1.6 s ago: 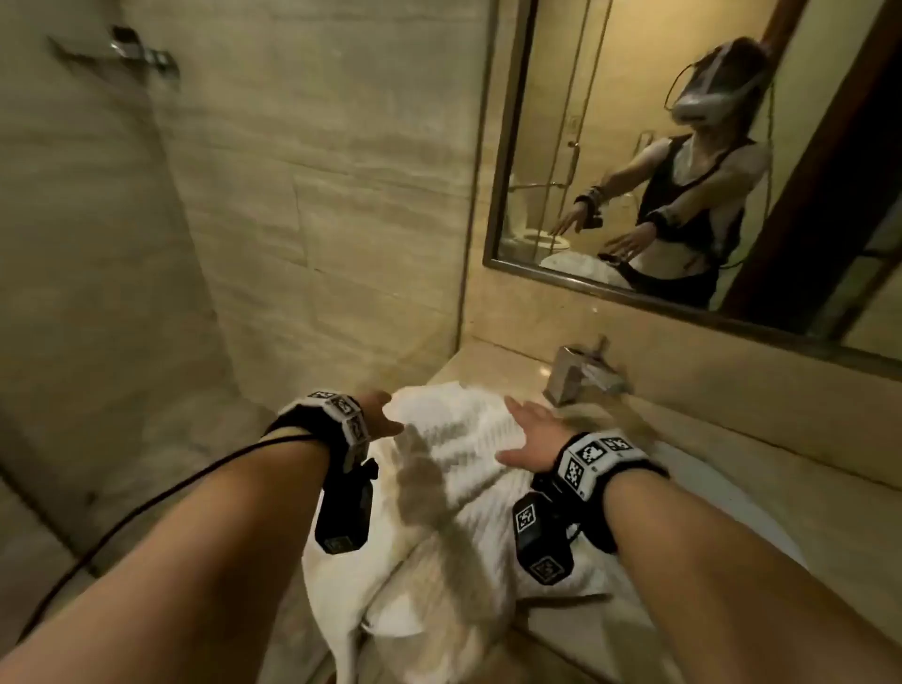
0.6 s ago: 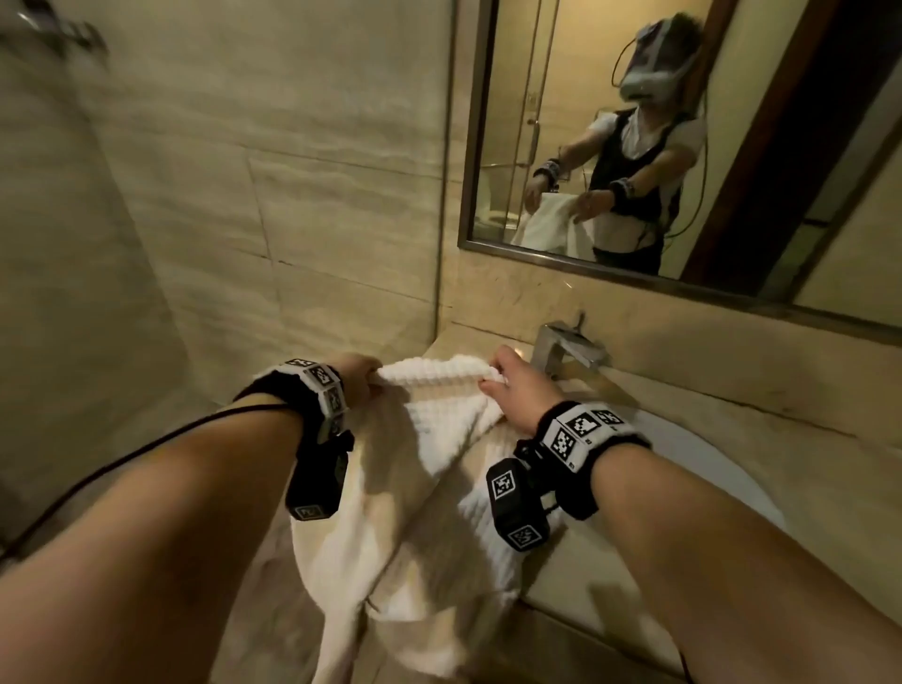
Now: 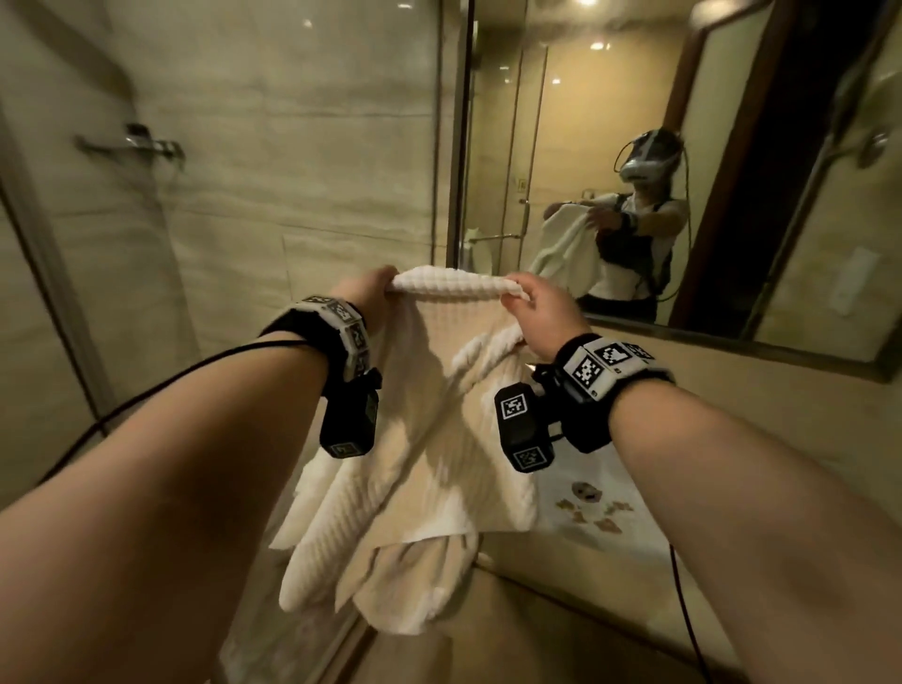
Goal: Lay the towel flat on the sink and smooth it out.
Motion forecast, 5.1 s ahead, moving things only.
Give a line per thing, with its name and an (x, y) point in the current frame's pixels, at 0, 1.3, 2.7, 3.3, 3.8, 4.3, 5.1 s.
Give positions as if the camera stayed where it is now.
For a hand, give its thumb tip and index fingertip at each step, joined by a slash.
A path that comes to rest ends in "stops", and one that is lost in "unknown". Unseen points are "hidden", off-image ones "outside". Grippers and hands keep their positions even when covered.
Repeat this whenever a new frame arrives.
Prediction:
white textured towel with embossed logo: (430, 430) (751, 646) (727, 609) (736, 565) (756, 585) (717, 530) (719, 527)
left hand: (392, 288)/(395, 286) (715, 488)/(707, 488) (695, 429)/(691, 424) (691, 434)/(683, 426) (745, 508)/(743, 495) (680, 445)/(675, 447) (724, 478)/(731, 451)
right hand: (503, 293)/(497, 282) (850, 583)/(856, 592) (878, 610)/(879, 611) (801, 522)/(822, 511) (872, 573)/(885, 579) (852, 495)/(856, 499) (816, 465)/(820, 457)

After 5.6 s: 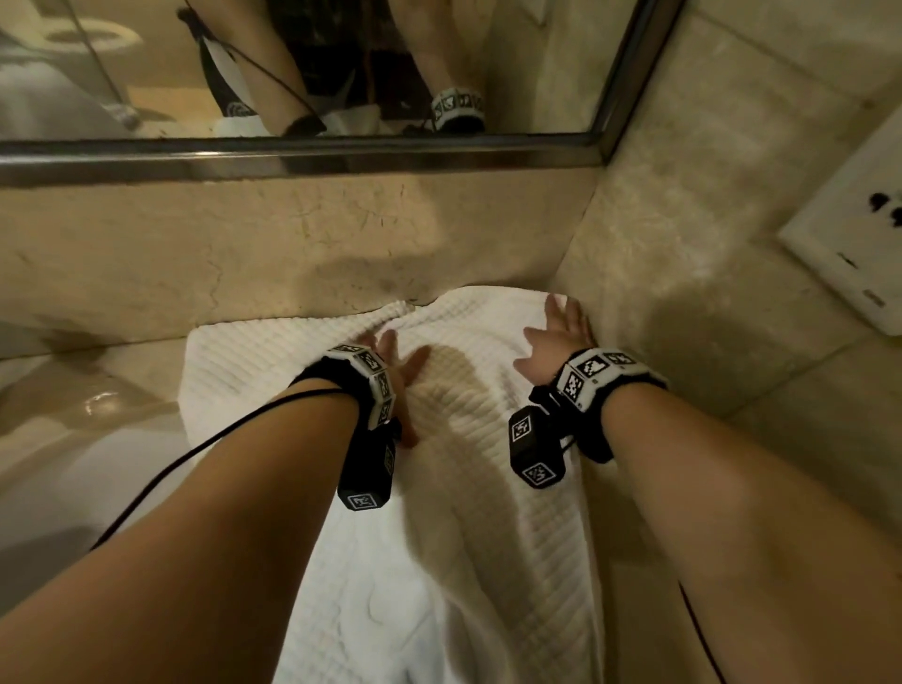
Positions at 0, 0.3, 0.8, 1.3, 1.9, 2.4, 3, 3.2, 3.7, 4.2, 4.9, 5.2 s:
white textured towel with embossed logo: (430, 522) (432, 529) (423, 552) (408, 658) (407, 660) (429, 668) (451, 670) (450, 664) (448, 651) outside outside outside
left hand: (415, 445)/(424, 345) (414, 446)/(424, 344) (404, 478)/(379, 374) outside outside outside outside outside outside outside outside outside
right hand: (518, 358)/(524, 330) (521, 416)/(519, 370) (544, 513)/(538, 456) outside outside outside outside outside outside outside outside outside

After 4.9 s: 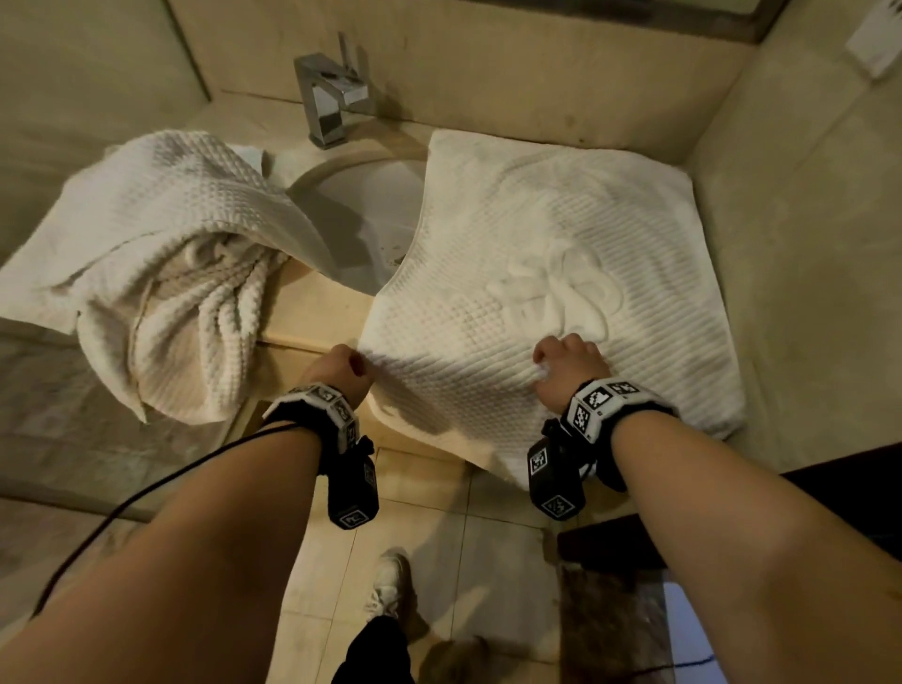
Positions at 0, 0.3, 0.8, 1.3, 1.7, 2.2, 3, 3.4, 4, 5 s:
white textured towel with embossed logo: (552, 296) (554, 292) (537, 293) (556, 279) (555, 287) (555, 286) (561, 282) (548, 274) (518, 263) (547, 281)
left hand: (369, 366)/(350, 366) (377, 301)/(373, 303) (467, 176)/(461, 168) (565, 173)/(557, 154) (562, 190)/(550, 155) (574, 187)/(551, 151) (584, 204)/(569, 160) (557, 176)/(530, 143) (432, 146)/(421, 150) (550, 176)/(523, 148)
right hand: (545, 382)/(538, 359) (554, 351)/(553, 336) (602, 209)/(609, 199) (652, 171)/(661, 165) (638, 186)/(644, 174) (629, 181)/(646, 169) (619, 189)/(632, 174) (589, 168)/(601, 151) (518, 162)/(524, 148) (610, 204)/(626, 190)

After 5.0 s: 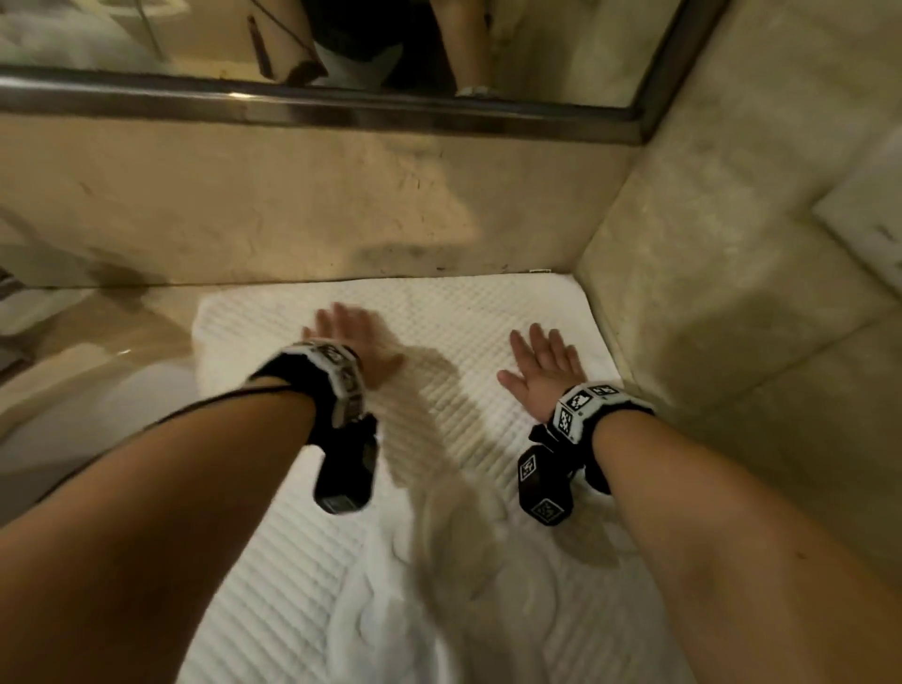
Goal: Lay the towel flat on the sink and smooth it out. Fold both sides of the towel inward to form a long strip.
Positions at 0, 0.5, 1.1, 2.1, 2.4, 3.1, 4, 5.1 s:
white textured towel with embossed logo: (437, 501) (459, 534) (456, 579) outside outside outside (447, 681) outside
left hand: (404, 353)/(356, 306) (481, 457)/(447, 353) (487, 660)/(449, 545) outside outside outside outside outside
right hand: (499, 373)/(513, 335) (574, 487)/(604, 434) (598, 644)/(628, 568) outside outside outside outside outside

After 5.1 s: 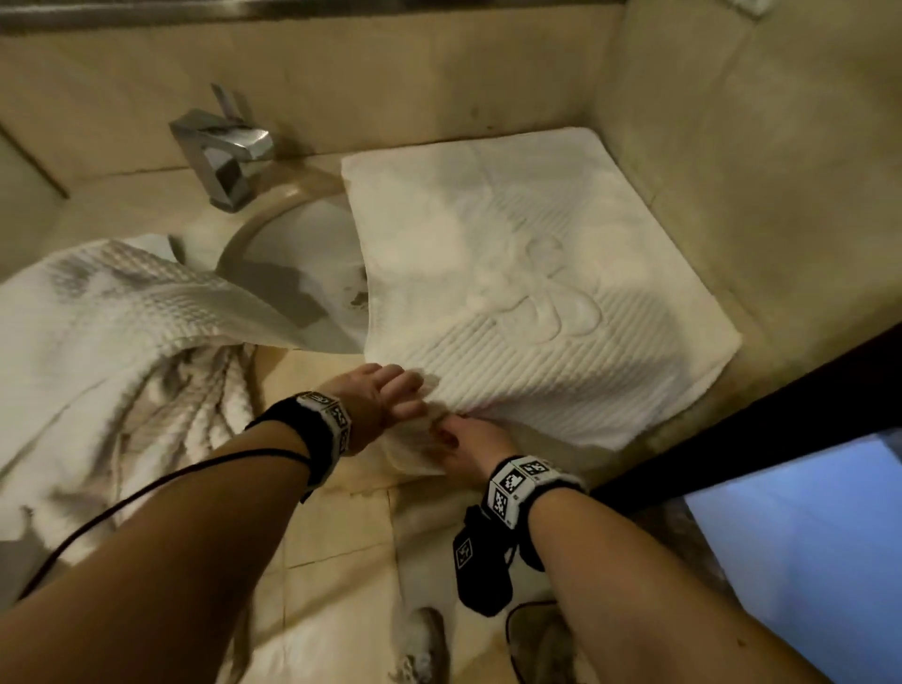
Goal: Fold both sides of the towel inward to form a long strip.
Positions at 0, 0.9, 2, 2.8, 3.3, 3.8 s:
white textured towel with embossed logo: (521, 289) (521, 267) (554, 245) (551, 234) (530, 245) (547, 235)
left hand: (374, 422)/(429, 396) (424, 314)/(439, 304) (448, 207)/(428, 171) (519, 64)/(493, 67) (477, 157)/(459, 149) (487, 149)/(480, 138)
right hand: (426, 452)/(431, 433) (556, 366)/(550, 357) (523, 244)/(522, 220) (588, 191)/(590, 194) (563, 157)/(580, 168) (604, 152)/(596, 140)

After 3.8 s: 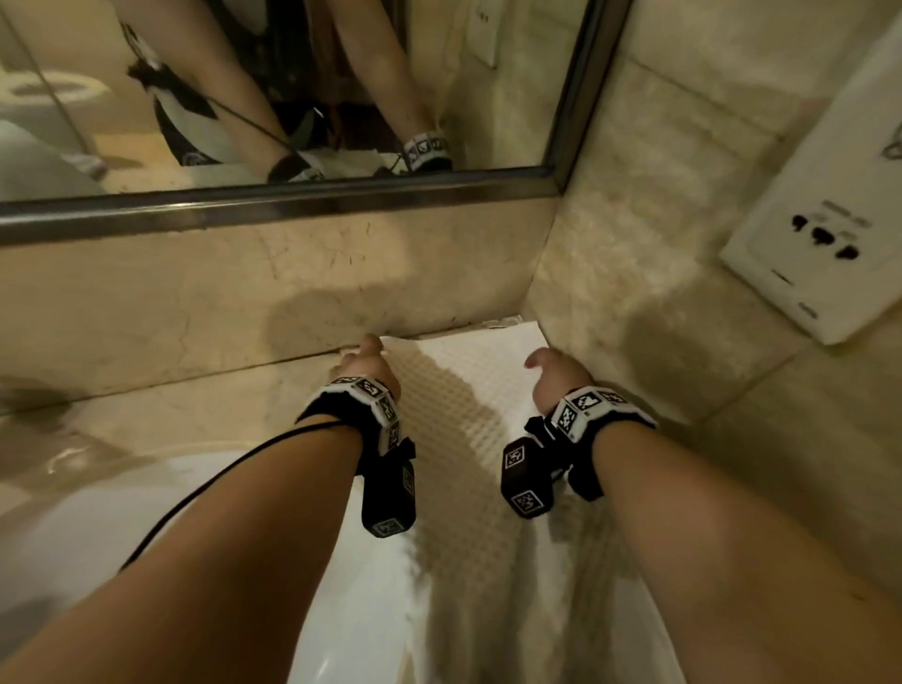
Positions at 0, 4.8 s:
white textured towel with embossed logo: (472, 515) (540, 666)
right hand: (548, 384)/(536, 354) (685, 632)/(683, 603)

